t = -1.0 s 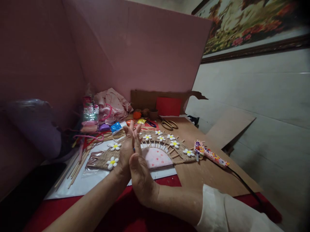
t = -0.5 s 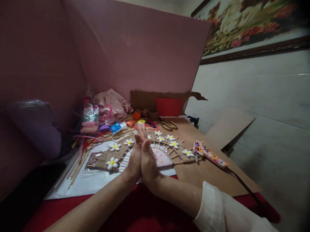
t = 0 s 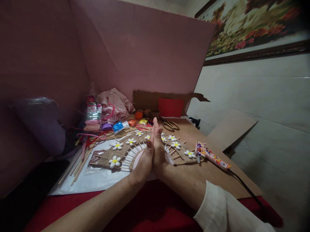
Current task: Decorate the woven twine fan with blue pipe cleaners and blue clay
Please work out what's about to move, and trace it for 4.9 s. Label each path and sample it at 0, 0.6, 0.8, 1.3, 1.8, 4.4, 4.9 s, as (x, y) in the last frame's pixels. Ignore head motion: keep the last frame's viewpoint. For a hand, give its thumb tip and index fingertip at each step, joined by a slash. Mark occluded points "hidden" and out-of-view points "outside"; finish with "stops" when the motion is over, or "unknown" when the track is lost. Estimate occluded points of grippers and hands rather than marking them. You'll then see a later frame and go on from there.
blue clay strip: hidden (159, 142) (160, 138) (160, 141) hidden (125, 158) (144, 146)
left hand: (151, 138)/(158, 134) (157, 141)/(162, 133) (157, 140)/(163, 131) (161, 143)/(171, 137) unknown
right hand: (162, 128)/(155, 118) (170, 119)/(161, 116) (169, 119)/(159, 120) (170, 117)/(161, 119) (155, 130)/(151, 119) (122, 177)/(131, 128) unknown

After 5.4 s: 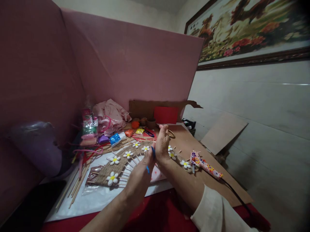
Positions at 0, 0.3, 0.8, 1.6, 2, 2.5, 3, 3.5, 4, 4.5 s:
blue clay strip: (151, 159) (146, 154) (141, 150) (138, 157) (136, 155) (134, 152) (135, 151) (127, 152) (127, 153) (129, 154)
left hand: (152, 151)/(158, 144) (151, 149)/(153, 146) (141, 149)/(140, 143) (136, 148)/(136, 146) (130, 144)/(136, 144) (136, 147)/(139, 144) (133, 145)/(138, 145) (119, 140)/(123, 140) (121, 140)/(126, 140) (123, 141)/(128, 141)
right hand: (167, 124)/(158, 125) (165, 125)/(156, 125) (141, 135)/(137, 139) (138, 150)/(136, 152) (140, 150)/(139, 151) (137, 156)/(133, 155) (141, 154)/(137, 154) (149, 164)/(145, 167) (151, 166)/(145, 168) (147, 160)/(147, 163)

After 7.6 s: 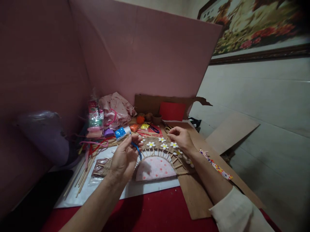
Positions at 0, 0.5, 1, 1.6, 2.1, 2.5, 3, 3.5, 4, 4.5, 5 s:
blue clay strip: (137, 148) (138, 148) (138, 149) (138, 150) (138, 150) (138, 150) (137, 150) (137, 150) (138, 150) (142, 146) (145, 148)
small bit of blue clay: (168, 135) (168, 139) (168, 141) (169, 142) (168, 143) (170, 144) (170, 144) (170, 144) (170, 144) hidden hidden
left hand: (132, 135)/(137, 136) (133, 136)/(138, 136) (133, 136)/(138, 136) (133, 136)/(138, 136) (133, 136)/(138, 136) (133, 136)/(138, 136) (133, 136)/(138, 136) (133, 136)/(138, 136) (134, 136)/(138, 137) (137, 137)/(142, 135) (142, 138)/(145, 134)
right hand: (167, 133)/(169, 135) (170, 138)/(168, 139) (169, 139)/(168, 142) (170, 140)/(168, 144) (174, 143)/(167, 144) (174, 142)/(167, 143) (173, 142)/(167, 143) (173, 142)/(167, 142) (172, 141)/(169, 142) (163, 137)/(161, 141) (150, 153)/(147, 150)

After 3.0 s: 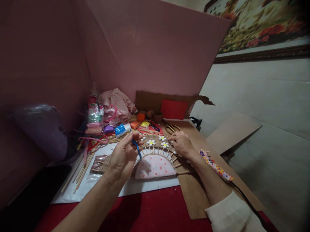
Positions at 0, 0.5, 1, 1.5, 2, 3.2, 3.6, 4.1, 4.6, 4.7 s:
blue clay strip: (138, 148) (138, 147) (138, 148) (142, 144) (145, 146) (151, 150) (150, 150) (153, 156) stops
left hand: (133, 133)/(138, 134) (133, 133)/(138, 134) (134, 133)/(138, 134) (137, 134)/(143, 133) (143, 135)/(145, 131) (151, 142)/(152, 138) (151, 143)/(152, 140) stops
right hand: (174, 141)/(167, 141) (174, 140)/(168, 140) (173, 140)/(169, 141) (164, 135)/(162, 139) (150, 151)/(147, 148) (148, 154)/(148, 153) (147, 153)/(147, 154) (152, 148)/(148, 156) (149, 150)/(149, 157) (149, 150)/(150, 157)

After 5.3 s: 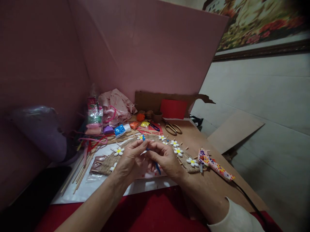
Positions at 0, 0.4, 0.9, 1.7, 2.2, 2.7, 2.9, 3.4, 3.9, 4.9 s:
blue clay strip: (151, 155) (149, 152) (149, 151) (149, 151) (149, 152) (150, 152) (150, 151) (149, 148) (150, 151) (150, 148)
right hand: (146, 152)/(147, 153) (146, 151)/(144, 153) (148, 149)/(144, 151) (149, 150)/(148, 155) (149, 149)/(149, 157) (150, 149)/(149, 157) (151, 147)/(148, 155) stops

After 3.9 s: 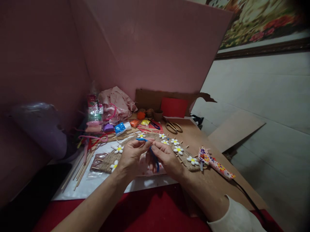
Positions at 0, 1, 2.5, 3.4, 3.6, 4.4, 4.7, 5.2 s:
blue clay strip: (150, 149) (150, 146) (156, 144) (157, 149) (157, 150) (158, 150) (158, 150) (159, 152)
left hand: (155, 142)/(156, 141) (150, 140)/(150, 138) (147, 137)/(148, 140) (155, 143)/(153, 142) (153, 142)/(152, 145) (155, 143)/(153, 147) (154, 142)/(154, 144) (153, 143)/(153, 148)
right hand: (151, 145)/(148, 154) (152, 144)/(150, 152) (157, 138)/(153, 147) (156, 139)/(153, 149) (157, 139)/(153, 149) (155, 140)/(155, 145) (155, 140)/(155, 143) (158, 138)/(153, 143)

